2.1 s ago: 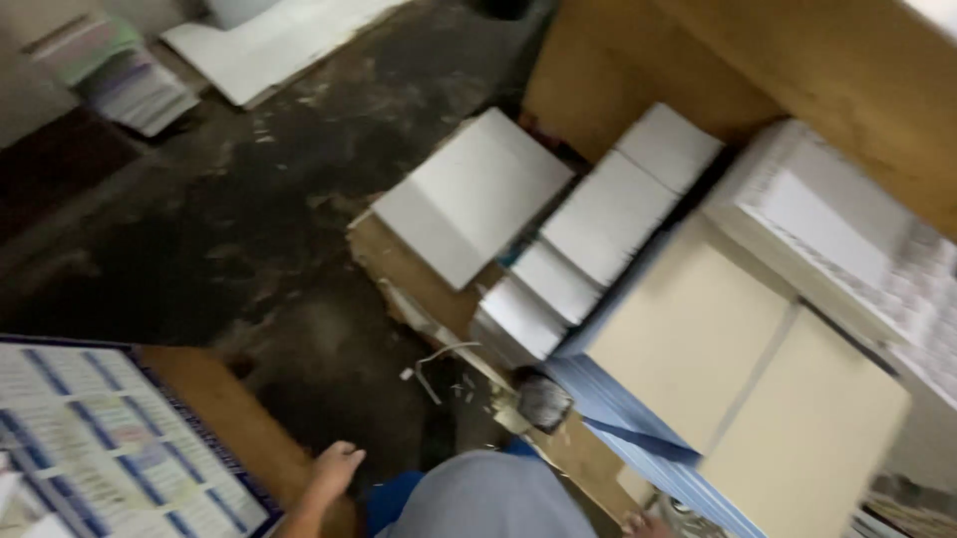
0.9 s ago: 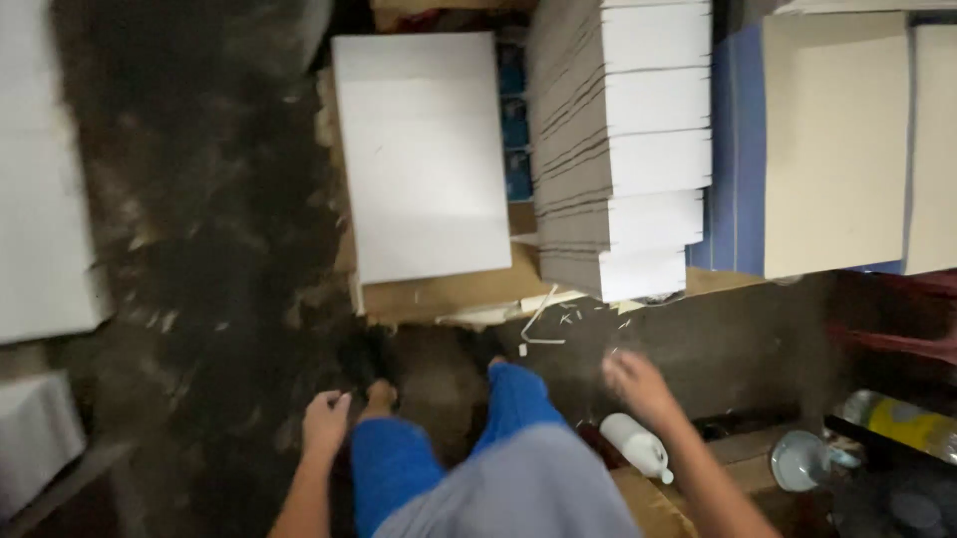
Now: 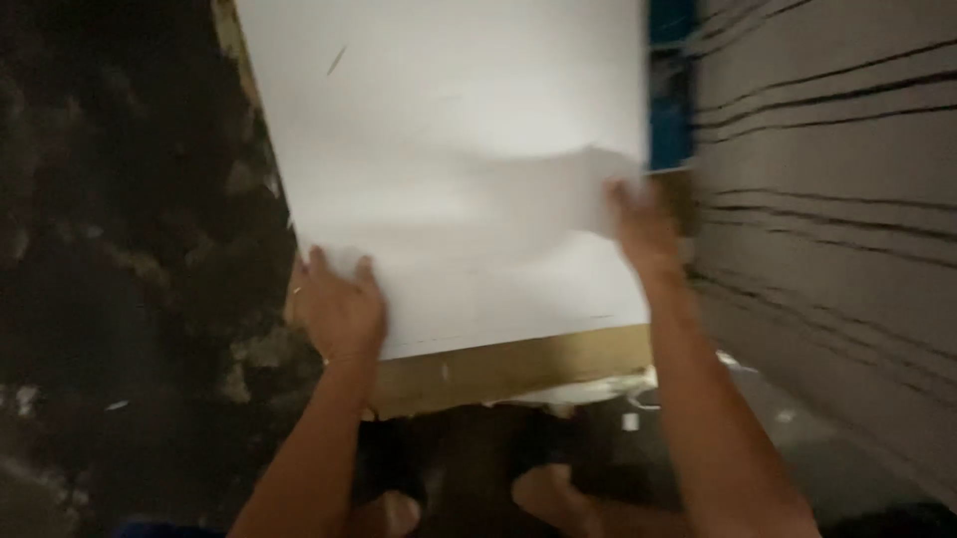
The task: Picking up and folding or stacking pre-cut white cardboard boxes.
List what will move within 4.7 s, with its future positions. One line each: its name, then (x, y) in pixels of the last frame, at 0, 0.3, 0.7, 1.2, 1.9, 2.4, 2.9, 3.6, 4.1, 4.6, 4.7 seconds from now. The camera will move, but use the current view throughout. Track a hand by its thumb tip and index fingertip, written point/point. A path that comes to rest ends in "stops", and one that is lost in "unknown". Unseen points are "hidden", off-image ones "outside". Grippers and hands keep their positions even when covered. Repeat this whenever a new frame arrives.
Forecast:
batch of large white die-cut cardboard sheets: (456, 127) (469, 147) (449, 116) (414, 128) (443, 139) (437, 147) (424, 159) (422, 159) (419, 135) (416, 100) (409, 100)
left hand: (363, 255)/(312, 248) (370, 254)/(316, 239) (344, 226)/(299, 211) (519, 326)/(520, 271) (527, 317)/(530, 279) (529, 333)/(519, 268) (272, 266)/(255, 274) (283, 274)/(278, 279) (272, 256)/(275, 264) (251, 244)/(282, 258) (243, 241)/(284, 254)
right hand: (614, 182)/(658, 179) (605, 178)/(634, 189) (612, 165)/(642, 171) (596, 268)/(632, 248) (604, 262)/(636, 251) (603, 241)/(611, 230) (583, 248)/(611, 242) (585, 242)/(614, 220) (601, 223)/(603, 227) (630, 215)/(598, 241) (611, 223)/(604, 224)

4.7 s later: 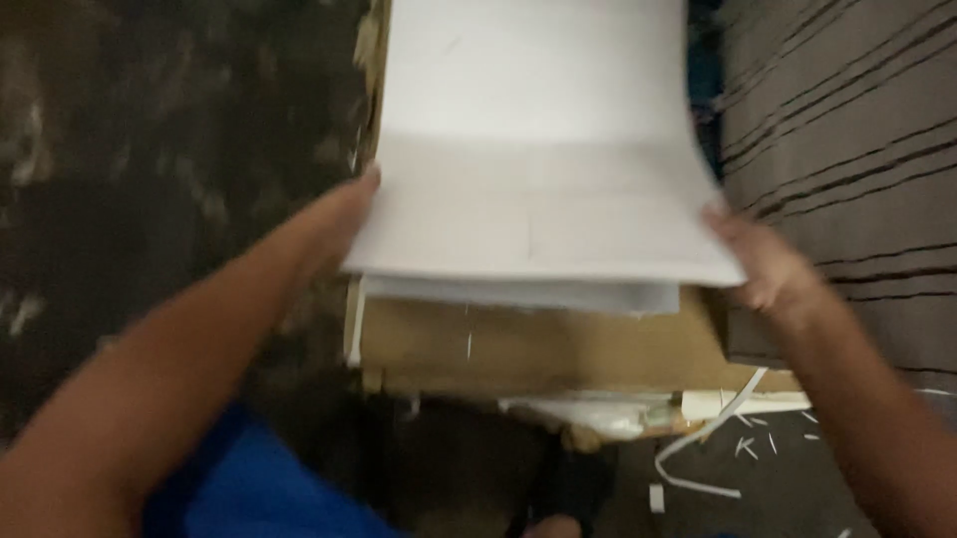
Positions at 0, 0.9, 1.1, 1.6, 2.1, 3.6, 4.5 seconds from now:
batch of large white die-cut cardboard sheets: (535, 112) (547, 105) (558, 117) (539, 161) (548, 143) (543, 138) (564, 145)
bundle of small slotted white cardboard pieces: hidden hidden hidden hidden hidden (669, 287) (649, 281)
left hand: (376, 174)/(391, 210) (415, 161)/(401, 175) (427, 187)/(412, 211) (420, 209)/(394, 245) (495, 239)/(477, 207) (692, 223)/(648, 255) (621, 203)/(605, 188)
right hand: (704, 210)/(687, 230) (683, 212)/(701, 215) (687, 217)/(683, 220) (712, 237)/(679, 257) (707, 225)/(676, 247) (720, 206)/(692, 255) (741, 219)/(700, 236)

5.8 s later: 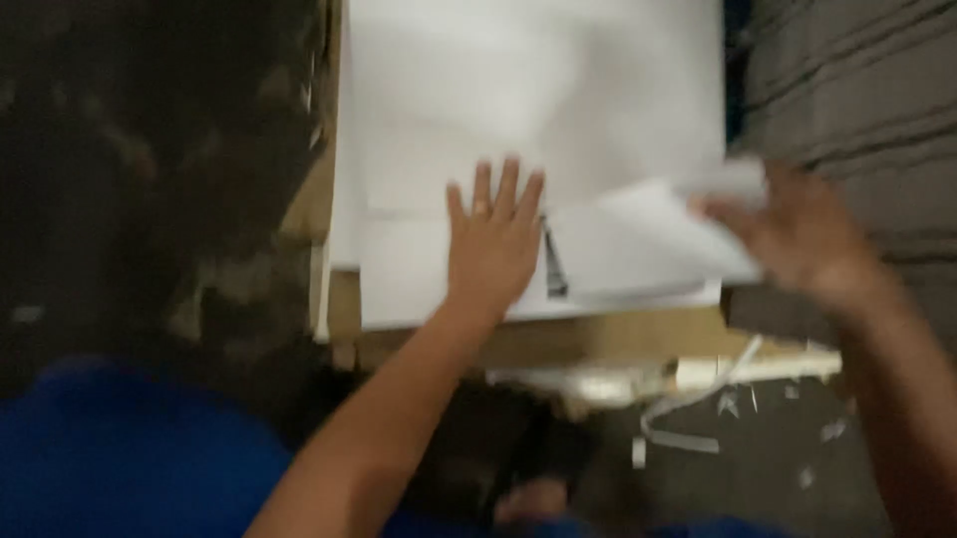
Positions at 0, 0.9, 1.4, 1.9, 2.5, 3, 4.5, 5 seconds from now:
bundle of small slotted white cardboard pieces: (650, 236) (617, 174) (549, 111) (520, 110) (526, 100) (527, 119) (439, 99) hidden
left hand: (532, 207)/(530, 156) (533, 203)/(532, 167) (523, 124)/(508, 87) (516, 124)/(500, 74) (511, 155)/(490, 103) (545, 167)/(507, 83) (592, 215)/(604, 193) unknown
right hand: (688, 187)/(722, 173) (711, 188)/(683, 209) (602, 171)/(632, 92) (563, 147)/(579, 103) (547, 160)/(561, 113) (549, 175)/(561, 146) (561, 4)/(535, 1) (836, 401)/(808, 369)

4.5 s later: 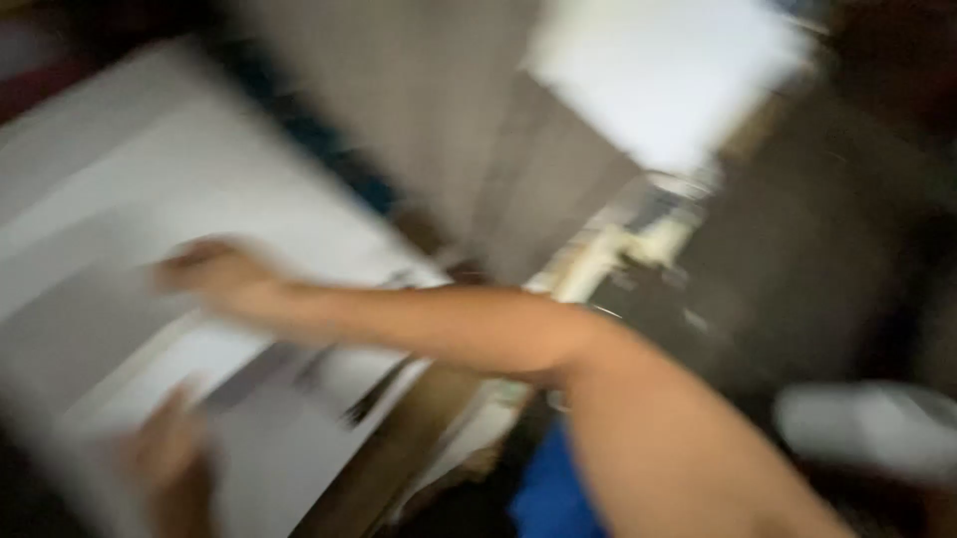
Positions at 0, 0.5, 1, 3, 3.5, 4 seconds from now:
right hand: (181, 272)/(175, 274) (604, 298)/(584, 287) (847, 143)/(841, 123) unknown

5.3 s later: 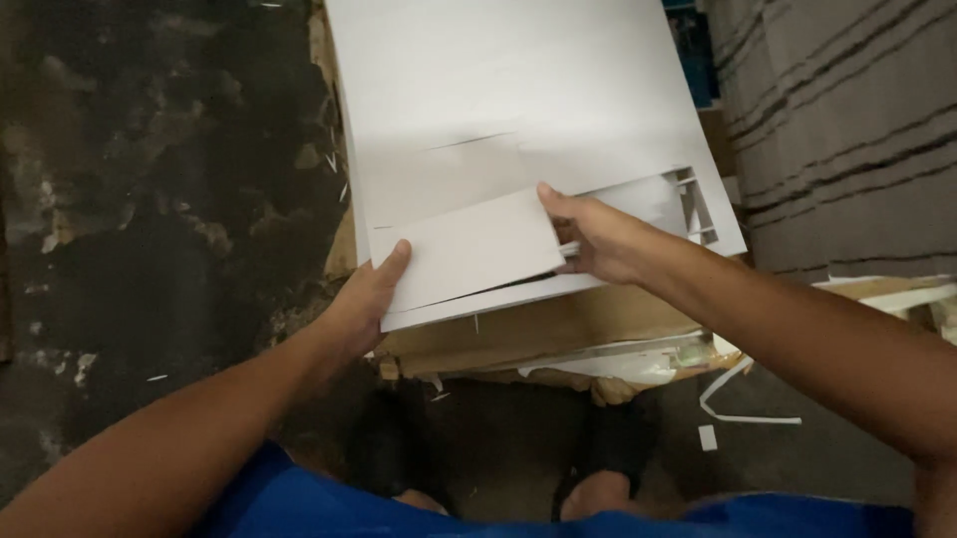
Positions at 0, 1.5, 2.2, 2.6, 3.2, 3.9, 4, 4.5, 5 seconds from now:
bundle of small slotted white cardboard pieces: (468, 251) (467, 266) (538, 245) (531, 126) (480, 170) (467, 177) (493, 187) (479, 209) (485, 197)
left hand: (405, 247)/(410, 262) (374, 241)/(392, 263) (380, 247)/(404, 283) (384, 180)/(342, 155) (430, 194)/(413, 173) (468, 210)/(403, 110) (500, 214)/(465, 143) (476, 203)/(462, 178) (476, 207)/(457, 191)
right hand: (535, 190)/(524, 222) (518, 236)/(523, 244) (589, 189)/(606, 196) (585, 93)/(590, 120) (528, 162)/(529, 144) (533, 181)/(539, 146) (531, 195)/(537, 154) (537, 155)/(518, 117) (537, 146)/(522, 137)

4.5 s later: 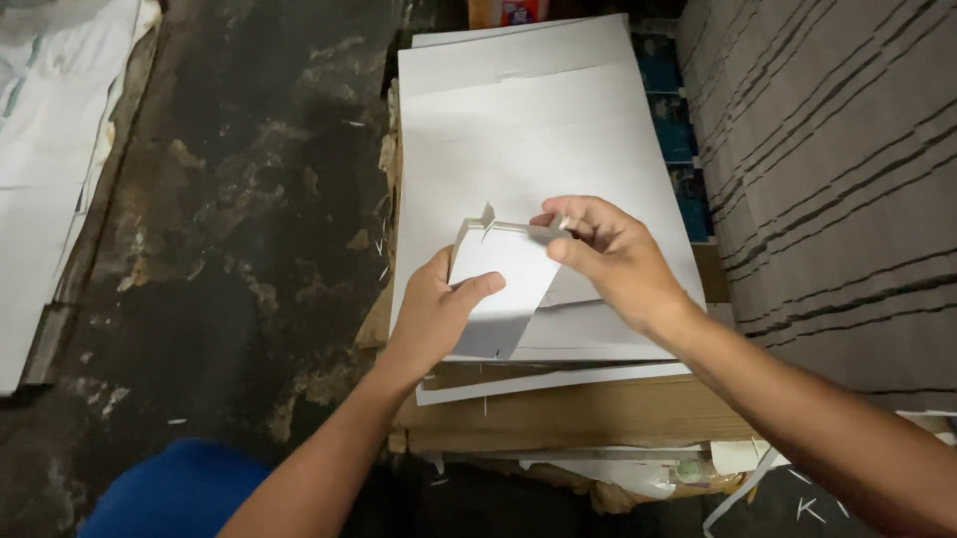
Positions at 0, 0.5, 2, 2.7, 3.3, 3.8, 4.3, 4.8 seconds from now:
bundle of small slotted white cardboard pieces: (501, 284) (505, 277) (516, 312) (495, 321) (521, 340) (550, 336) (547, 337) (575, 327)
thin white cardboard scraps: (561, 227) (560, 232) (576, 263) hidden hidden hidden hidden hidden
left hand: (499, 282)/(490, 262) (499, 285)/(484, 272) (507, 302)/(497, 271) (501, 317)/(495, 296) (517, 335)/(521, 289) (557, 337)/(547, 322) (548, 338)/(541, 321) (556, 348)/(551, 324)
right hand: (548, 248)/(536, 219) (549, 242)/(538, 234) (578, 235)/(583, 255) outside outside (575, 308)/(568, 275) (584, 281)/(579, 278) (597, 260)/(587, 282)

